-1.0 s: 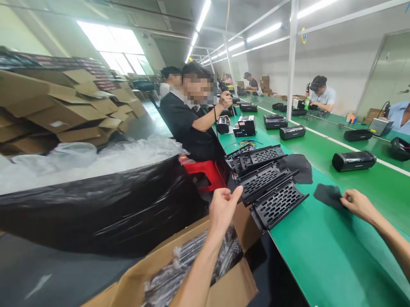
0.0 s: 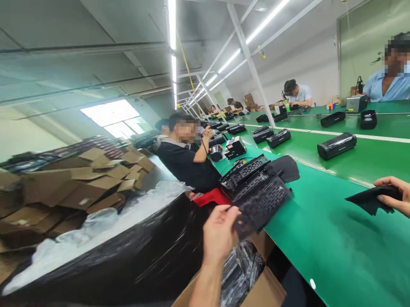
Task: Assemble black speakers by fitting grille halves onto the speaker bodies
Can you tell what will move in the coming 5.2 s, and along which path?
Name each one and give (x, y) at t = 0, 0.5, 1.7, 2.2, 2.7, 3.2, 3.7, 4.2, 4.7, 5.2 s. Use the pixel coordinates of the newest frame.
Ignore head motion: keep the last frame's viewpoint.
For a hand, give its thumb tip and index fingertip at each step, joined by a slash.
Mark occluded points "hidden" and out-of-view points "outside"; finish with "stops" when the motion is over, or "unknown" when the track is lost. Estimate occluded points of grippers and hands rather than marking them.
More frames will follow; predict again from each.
black perforated grille half: (261, 205) (351, 258) (357, 262) (352, 250) (352, 239) (350, 235) stops
black mesh fabric sheet: (373, 200) (353, 235) (356, 250) (352, 252) (352, 243) (351, 240) (351, 238) (350, 237) (349, 243) (351, 243)
left hand: (241, 207)/(235, 209) (322, 233)/(318, 226) (346, 228)/(341, 221) (325, 233)/(321, 233) (328, 225)/(322, 221) (325, 224)/(323, 217) (324, 224)/(324, 218) (324, 226)/(322, 215) (321, 226)/(320, 215) (319, 228)/(318, 217)
right hand: (376, 198)/(372, 188) (373, 240)/(351, 209) (367, 228)/(371, 236) (373, 227)/(367, 224) (372, 223)/(372, 224) (373, 229)/(370, 224) (373, 229)/(373, 226) (377, 226)/(378, 224) (375, 229)/(374, 224) (379, 230)/(386, 236)

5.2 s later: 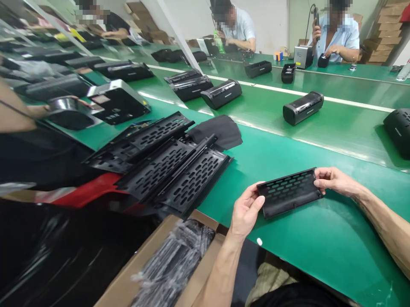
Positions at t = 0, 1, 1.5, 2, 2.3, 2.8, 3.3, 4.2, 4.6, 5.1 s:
black perforated grille half: (290, 193) (262, 199) (252, 196) (260, 194) (268, 201) (269, 195) (277, 196) (317, 185) (304, 200) (292, 211)
black mesh fabric sheet: (291, 200) (269, 202) (263, 198) (267, 190) hidden hidden hidden hidden hidden hidden
black speaker body: (303, 107) (303, 107) (298, 101) (288, 160) (237, 232) (251, 217) (258, 205) (308, 187) (303, 207) (294, 205)
left hand: (263, 196)/(263, 184) (254, 186)/(286, 196) (239, 192)/(270, 180) (247, 197)/(272, 174) (272, 203)/(277, 172) (280, 200)/(279, 167) (263, 195)/(272, 170) (264, 191)/(275, 168) (285, 207)/(270, 168) (265, 206)/(253, 176)
right hand: (313, 184)/(317, 185) (303, 111)/(307, 118) (318, 101)/(316, 102) (327, 137)/(306, 133) (291, 182)/(288, 137) (287, 191)/(279, 150) (303, 197)/(309, 163) (303, 198)/(323, 136) (303, 200)/(282, 169) (321, 209)/(320, 168)

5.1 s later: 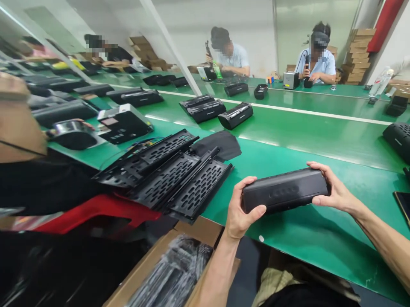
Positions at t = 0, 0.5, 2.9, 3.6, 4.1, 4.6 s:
black perforated grille half: (286, 203) (290, 203) (341, 127) stops
black speaker body: (286, 190) (290, 191) (341, 132) stops
black perforated grille half: hidden hidden (260, 188) (288, 206) (282, 197) (287, 203)
black mesh fabric sheet: hidden hidden (206, 147) (228, 156) (260, 171) (281, 199)
left hand: (264, 205)/(252, 181) (266, 206)/(257, 179) (252, 214)/(256, 209) (285, 225)/(282, 219) (275, 199)/(265, 177) (274, 206)/(270, 217)
right hand: (312, 202)/(309, 169) (314, 199)/(313, 172) (292, 150)/(295, 152) (250, 154)/(252, 155) (287, 167)/(300, 168) (300, 190)/(304, 192)

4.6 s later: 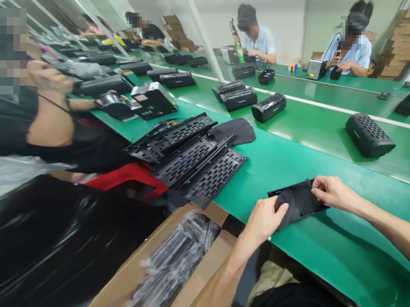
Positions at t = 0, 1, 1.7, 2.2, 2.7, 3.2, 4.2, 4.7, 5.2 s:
black perforated grille half: (299, 203) (298, 201) (297, 200) (296, 200) (297, 200) (298, 199) (298, 202) (269, 204) (240, 211)
black mesh fabric sheet: (297, 202) (304, 200) (304, 201) (302, 201) (302, 201) (300, 200) (297, 200) (259, 197) (230, 202)
black speaker body: (269, 107) (269, 107) (269, 107) (269, 107) (269, 107) (269, 107) (269, 107) (269, 107) (288, 115)
left hand: (284, 203)/(279, 214) (272, 190)/(270, 193) (280, 188)/(274, 193) (280, 187)/(273, 189) (274, 191)/(271, 189) (271, 192)/(270, 188) (261, 197)/(269, 192) (257, 181)/(284, 192) (217, 197)/(262, 193)
right hand: (314, 192)/(317, 195) (315, 181)/(315, 182) (310, 185)/(311, 185) (310, 186)/(310, 185) (312, 184)/(312, 185) (315, 184)/(314, 185) (321, 180)/(318, 182) (286, 133)/(292, 137) (289, 107)/(290, 112)

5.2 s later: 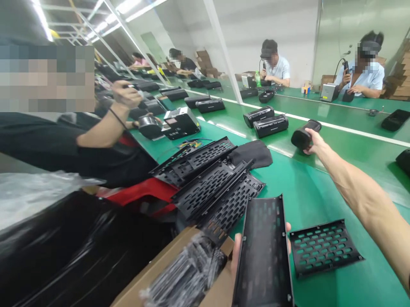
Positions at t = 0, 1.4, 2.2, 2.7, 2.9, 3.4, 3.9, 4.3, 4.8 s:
black perforated grille half: (264, 252) hidden outside (304, 301) (305, 282) hidden outside (408, 277) (366, 266)
black speaker body: (306, 136) hidden hidden hidden hidden hidden hidden hidden (375, 252)
left hand: (240, 233)/(286, 228) (296, 242)/(308, 212) (297, 222)/(307, 200) (297, 222)/(304, 196) (301, 227)/(295, 186) (294, 243)/(283, 168) (292, 225)/(282, 173) (326, 239)/(289, 169) (307, 238)/(290, 189)
right hand: (307, 129)/(307, 134) (330, 241)/(312, 187) (334, 240)/(317, 179) (333, 235)/(314, 178) (344, 237)/(343, 174) (367, 233)/(374, 187) (401, 233)/(392, 166) (348, 216)/(355, 172) (377, 243)/(366, 179)

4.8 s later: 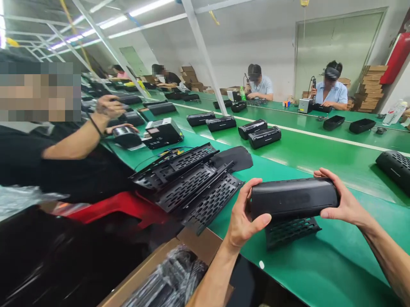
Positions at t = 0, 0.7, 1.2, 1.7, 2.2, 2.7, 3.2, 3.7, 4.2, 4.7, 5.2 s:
black perforated grille half: (295, 213) (290, 213) (298, 207) (296, 206) (332, 146) (339, 152) stops
black speaker body: (293, 198) (289, 197) (297, 194) (296, 193) (334, 151) (349, 156) stops
black perforated grille half: (291, 230) (291, 230) (291, 230) (291, 230) (292, 226) (283, 218) (285, 224) (284, 223) (287, 224) (287, 222) (287, 226)
black mesh fabric sheet: (234, 159) (234, 159) (234, 159) (234, 159) (234, 159) (234, 159) (239, 160) (261, 170) (283, 221) (285, 225) (286, 227)
left hand: (269, 214)/(259, 181) (259, 212)/(250, 179) (274, 210)/(261, 179) (274, 199)/(265, 174) (288, 213)/(285, 209) (279, 212)/(279, 214) (281, 222)/(285, 218) (280, 219)/(286, 213) (273, 211)/(279, 211) (273, 222)/(272, 210) (267, 224)/(268, 213)
right hand: (323, 213)/(321, 170) (323, 212)/(317, 174) (319, 209)/(322, 173) (319, 211)/(317, 176) (347, 151)/(349, 155) unknown

